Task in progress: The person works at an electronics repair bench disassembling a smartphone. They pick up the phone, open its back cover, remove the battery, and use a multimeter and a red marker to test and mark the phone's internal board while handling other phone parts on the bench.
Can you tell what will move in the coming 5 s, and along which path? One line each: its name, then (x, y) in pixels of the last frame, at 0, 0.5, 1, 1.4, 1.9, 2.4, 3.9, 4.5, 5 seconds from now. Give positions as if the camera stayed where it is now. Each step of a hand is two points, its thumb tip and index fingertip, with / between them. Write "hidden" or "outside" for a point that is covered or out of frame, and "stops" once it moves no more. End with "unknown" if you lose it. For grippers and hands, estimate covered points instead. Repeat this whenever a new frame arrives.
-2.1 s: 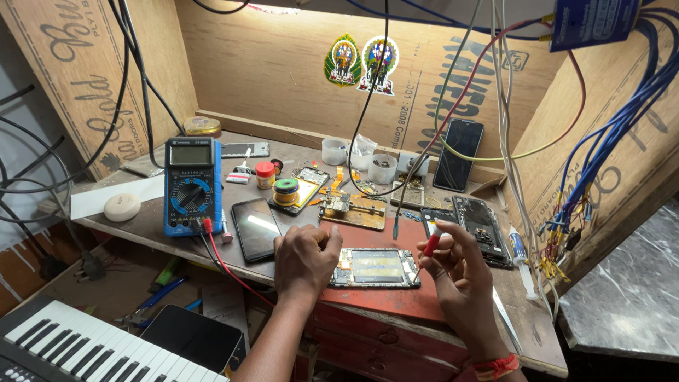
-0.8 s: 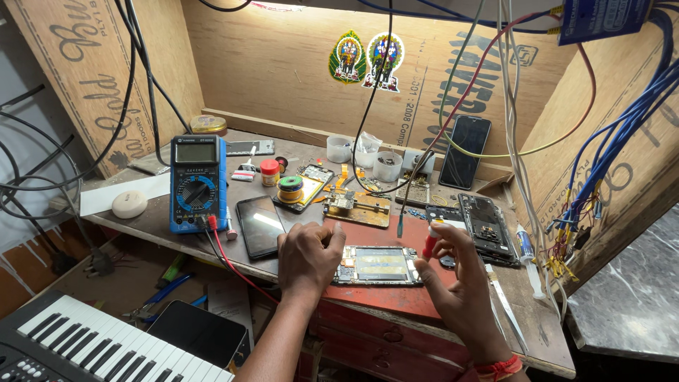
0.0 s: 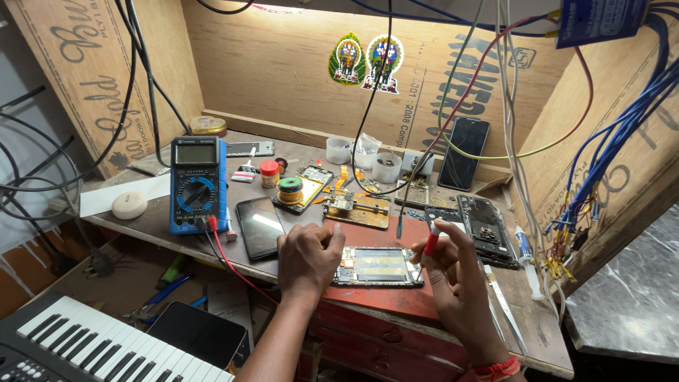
red precision screwdriver with white cap: (429, 248) (428, 247) (432, 247) (429, 248) (431, 248) (436, 244) (427, 279) (448, 250) (448, 251)
right hand: (425, 261)/(436, 222) (423, 267)/(437, 221) (420, 261)/(442, 218) (420, 263)/(436, 223) (423, 261)/(442, 219) (428, 260)/(449, 213) (427, 285)/(424, 273) (437, 237)/(436, 245) (450, 240)/(480, 229)

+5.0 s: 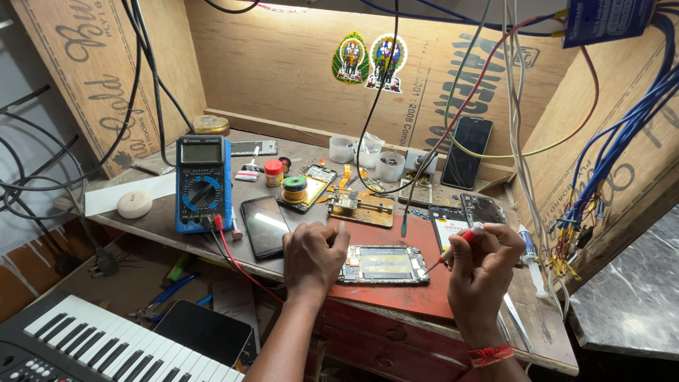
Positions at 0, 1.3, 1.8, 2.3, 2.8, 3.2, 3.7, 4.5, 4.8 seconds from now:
red precision screwdriver with white cap: (452, 249) (441, 242) (436, 240) (440, 239) (446, 241) (463, 238) (437, 284) (475, 271) (474, 271)
right hand: (453, 238)/(483, 227) (438, 245)/(455, 214) (423, 250)/(449, 212) (431, 248)/(455, 204) (438, 248)/(461, 204) (458, 242)/(459, 209) (425, 287)/(421, 275) (459, 275)/(464, 269) (460, 275)/(464, 272)

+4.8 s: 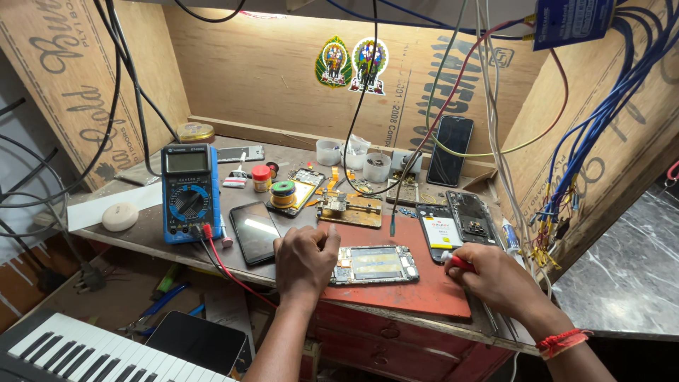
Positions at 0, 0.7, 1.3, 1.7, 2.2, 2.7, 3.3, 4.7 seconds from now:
red precision screwdriver with white cap: (463, 265) (448, 206) (440, 226) (436, 226) (427, 228) (428, 228) (433, 228) (433, 231)
right hand: (449, 270)/(453, 267) (445, 209)/(463, 179) (435, 228)/(456, 197) (431, 229)/(449, 197) (413, 236)/(431, 200) (415, 235)/(434, 199) (427, 237)/(441, 200) (425, 233)/(444, 203)

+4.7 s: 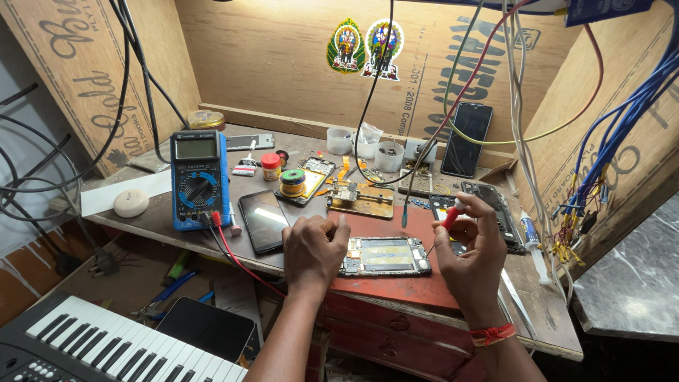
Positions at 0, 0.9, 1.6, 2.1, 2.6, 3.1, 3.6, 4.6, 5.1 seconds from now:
red precision screwdriver with white cap: (447, 224) (445, 221) (447, 223) (479, 217) (440, 240) (416, 237) (435, 232) (481, 244) (453, 185)
right hand: (438, 226)/(460, 195) (437, 228)/(456, 190) (440, 229)/(458, 189) (466, 212)/(459, 205) (426, 247)/(453, 254) (425, 262)/(431, 242) (437, 255)/(453, 250) (465, 256)/(472, 255) (448, 192)/(464, 154)

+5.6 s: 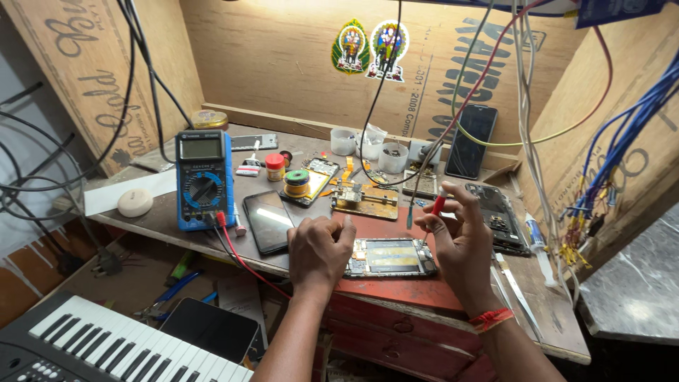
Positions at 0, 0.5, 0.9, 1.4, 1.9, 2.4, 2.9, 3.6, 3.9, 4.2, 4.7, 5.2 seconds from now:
right hand: (432, 214)/(445, 184) (429, 214)/(443, 185) (426, 216)/(442, 185) (425, 218)/(444, 186) (421, 222)/(444, 188) (424, 224)/(444, 186) (425, 228)/(440, 187) (419, 232)/(431, 189) (423, 225)/(442, 184) (421, 226)/(446, 186) (427, 232)/(442, 185) (419, 225)/(445, 182)

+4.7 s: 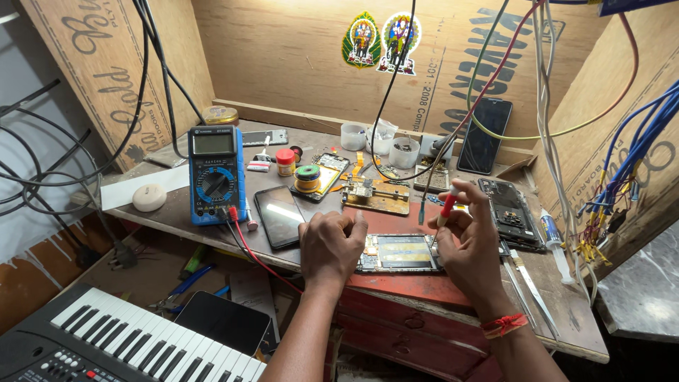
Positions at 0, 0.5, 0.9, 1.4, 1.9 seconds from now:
red precision screwdriver with white cap: (446, 210) (448, 206) (450, 205) (459, 204) (439, 233)
right hand: (438, 228)/(455, 181) (430, 221)/(458, 177) (433, 222)/(461, 178) (447, 213)/(476, 173) (436, 242)/(436, 236)

